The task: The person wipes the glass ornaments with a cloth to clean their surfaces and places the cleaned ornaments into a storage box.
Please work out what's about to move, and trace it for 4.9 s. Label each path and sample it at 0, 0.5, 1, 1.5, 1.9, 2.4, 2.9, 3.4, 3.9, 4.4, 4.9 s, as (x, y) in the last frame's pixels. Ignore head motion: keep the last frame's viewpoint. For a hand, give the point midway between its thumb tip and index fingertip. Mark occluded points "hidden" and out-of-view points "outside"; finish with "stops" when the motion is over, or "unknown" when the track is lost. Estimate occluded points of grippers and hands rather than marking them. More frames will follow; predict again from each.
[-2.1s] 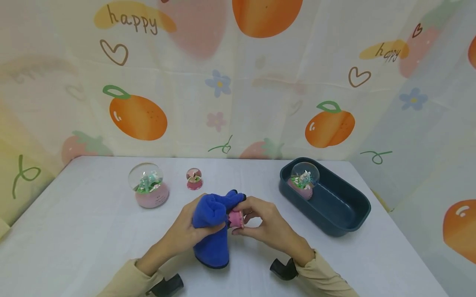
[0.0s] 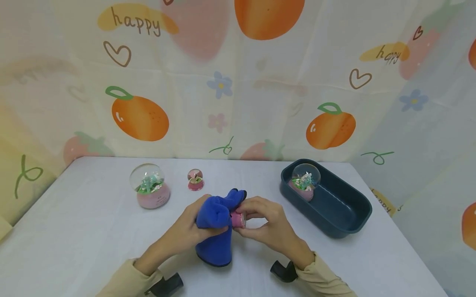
blue cleaning cloth: (216, 226) (216, 217) (215, 219) (216, 219) (213, 215) (220, 225) (215, 229) (217, 228) (212, 224) (210, 216) (215, 227)
small pink snow globe: (234, 219) (238, 207) (239, 206) (246, 210) (243, 211) (241, 221) (240, 222) (240, 220) (238, 219) (240, 212) (238, 220)
left hand: (221, 215) (217, 207) (214, 203) (215, 202) (210, 198) (222, 209) (216, 209) (219, 207) (212, 203) (207, 199) (221, 213)
right hand: (232, 219) (237, 210) (235, 207) (237, 210) (237, 210) (230, 220) (230, 224) (231, 220) (231, 221) (236, 213) (231, 221)

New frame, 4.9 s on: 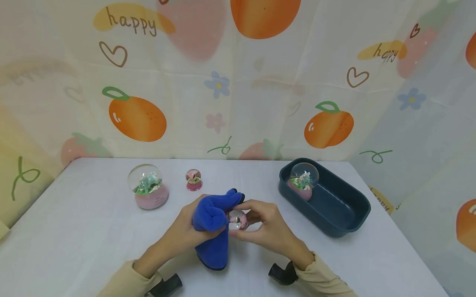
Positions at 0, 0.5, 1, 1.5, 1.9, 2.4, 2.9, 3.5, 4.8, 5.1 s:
left hand: (219, 213) (215, 207) (217, 214) (218, 209) (217, 212) (216, 208) (218, 214) (209, 203) (211, 206) (208, 202)

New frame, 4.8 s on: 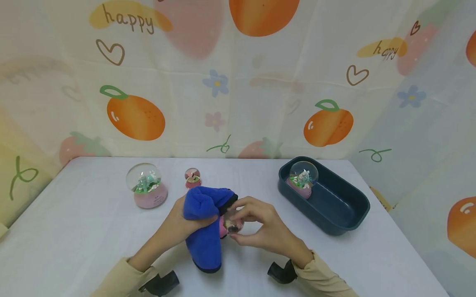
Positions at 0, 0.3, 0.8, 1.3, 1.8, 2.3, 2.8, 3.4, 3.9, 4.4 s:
blue cleaning cloth: (205, 225) (204, 223) (206, 221) (206, 225) (206, 222) (204, 229) (199, 236) stops
small pink snow globe: (231, 224) (232, 223) (234, 219) (234, 225) (253, 212) (285, 204) (304, 197) (318, 192) (320, 195) (320, 198)
left hand: (210, 205) (207, 201) (209, 203) (211, 202) (212, 203) (210, 213) (207, 220) (206, 222) stops
right hand: (228, 227) (231, 228) (234, 223) (237, 227) (252, 213) (281, 205) (301, 197) (313, 192) (309, 195) (311, 197)

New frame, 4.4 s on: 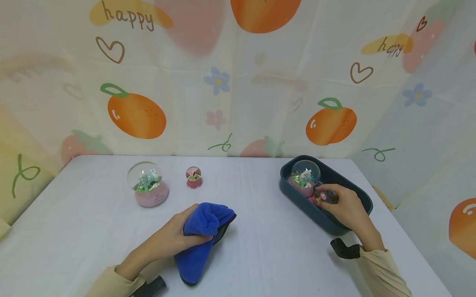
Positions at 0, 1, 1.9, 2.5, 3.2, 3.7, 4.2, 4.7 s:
small pink snow globe: (193, 177) (193, 177) (193, 177) (193, 177) (193, 177) (193, 177) (194, 178) (205, 180)
left hand: (207, 224) (208, 223) (208, 223) (206, 226) (205, 234) stops
right hand: (313, 196) (305, 192) (255, 190) (225, 182) (203, 176) (191, 173) (188, 174) (199, 177)

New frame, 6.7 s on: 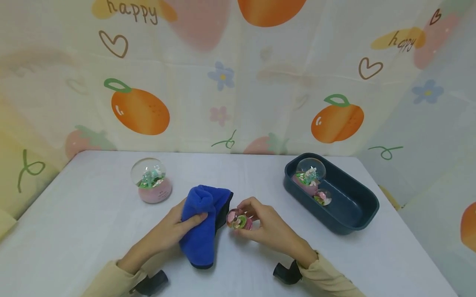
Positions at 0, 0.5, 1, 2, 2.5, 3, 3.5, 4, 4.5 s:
blue cleaning cloth: (203, 224) (207, 235) (206, 237) (206, 233) (201, 231) (205, 231) (201, 233) (207, 231) (204, 233)
small pink snow globe: (239, 220) (234, 229) (232, 234) (233, 225) stops
left hand: (202, 206) (209, 214) (212, 214) (214, 217) (205, 213) (213, 217) (209, 215) (216, 217) (212, 216)
right hand: (232, 219) (222, 227) (220, 230) (224, 226) (223, 223) (223, 222) (222, 227) (225, 223) (227, 223)

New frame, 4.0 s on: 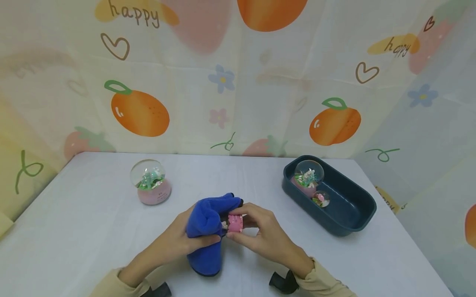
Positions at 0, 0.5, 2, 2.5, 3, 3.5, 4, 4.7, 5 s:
small pink snow globe: (231, 224) (230, 225) (226, 227) (226, 230) (225, 224) (223, 230) (222, 232) (224, 230) (222, 235)
right hand: (224, 224) (227, 224) (225, 230) (224, 233) (226, 224) (225, 233) (226, 238) (225, 232) (225, 241)

